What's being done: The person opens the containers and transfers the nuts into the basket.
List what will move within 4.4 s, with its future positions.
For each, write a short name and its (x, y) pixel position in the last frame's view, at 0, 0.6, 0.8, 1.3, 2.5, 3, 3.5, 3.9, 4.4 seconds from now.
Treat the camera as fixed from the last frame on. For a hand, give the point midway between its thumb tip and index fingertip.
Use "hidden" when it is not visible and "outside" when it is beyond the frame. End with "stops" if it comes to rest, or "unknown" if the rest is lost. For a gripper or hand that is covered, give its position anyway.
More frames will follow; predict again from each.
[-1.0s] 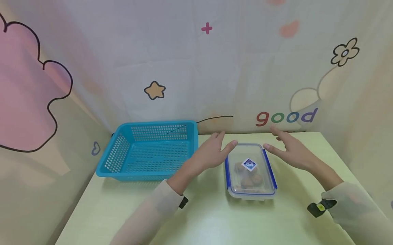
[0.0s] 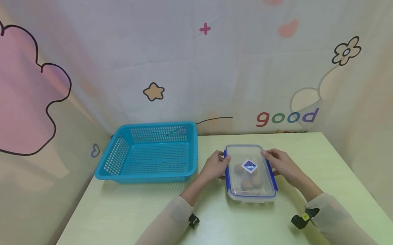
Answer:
left hand: (227, 152) (230, 156) (230, 157) (231, 156) (230, 157) (229, 156) (227, 156) (222, 154) (230, 163)
right hand: (260, 150) (260, 153) (259, 153) (265, 154) (259, 158) (259, 158) (259, 158) (260, 157) (268, 160)

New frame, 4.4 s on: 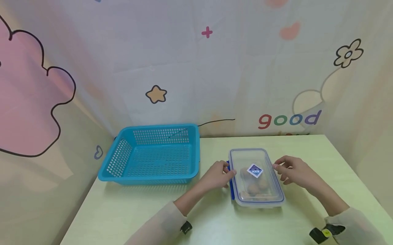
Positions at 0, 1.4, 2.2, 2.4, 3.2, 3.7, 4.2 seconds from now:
clear plastic lid with blue rim: (255, 175) (244, 166) (250, 164) (251, 162) (258, 140) (265, 133) (266, 145)
clear plastic container with blue latches: (254, 180) (244, 173) (249, 173) stops
left hand: (232, 166) (224, 161) (229, 158) (231, 157) (236, 137) (239, 132) (239, 138)
right hand: (270, 163) (258, 162) (263, 159) (265, 157) (276, 139) (285, 139) (282, 142)

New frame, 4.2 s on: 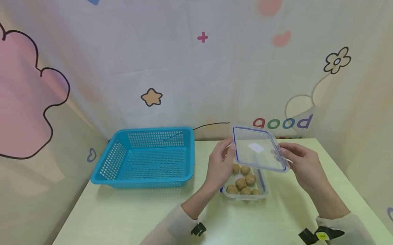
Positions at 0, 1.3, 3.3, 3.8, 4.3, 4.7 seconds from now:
clear plastic lid with blue rim: (259, 148) (298, 165) hidden (304, 184) stops
left hand: (234, 141) (275, 165) unknown
right hand: (275, 145) (309, 160) unknown

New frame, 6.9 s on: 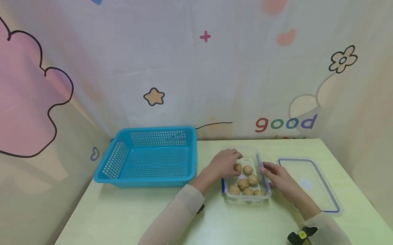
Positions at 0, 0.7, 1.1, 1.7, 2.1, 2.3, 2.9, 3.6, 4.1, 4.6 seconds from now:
walnut: (238, 168) (238, 168) (238, 168) (239, 168) (240, 166) (243, 165) (220, 160) (183, 148) (182, 153) (182, 156)
left hand: (240, 162) (240, 164) (240, 164) (239, 165) (242, 163) (244, 163) (223, 159) (188, 147) (188, 150) (188, 154)

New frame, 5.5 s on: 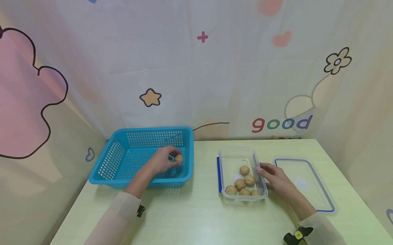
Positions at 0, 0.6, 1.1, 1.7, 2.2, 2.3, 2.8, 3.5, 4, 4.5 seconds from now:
left hand: (185, 156) (184, 151) (196, 148) (223, 153) (241, 156) (243, 157) (247, 160) (245, 165) stops

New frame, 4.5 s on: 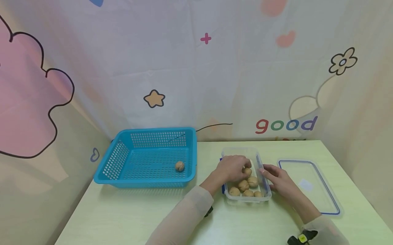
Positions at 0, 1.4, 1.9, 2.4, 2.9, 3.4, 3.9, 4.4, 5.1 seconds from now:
walnut: (248, 172) (245, 164) (226, 158) (196, 146) (182, 145) (180, 152) (180, 154) (181, 156) (185, 159)
left hand: (248, 169) (247, 163) (229, 157) (201, 147) (187, 145) (187, 150) (186, 152) (187, 154) (187, 145)

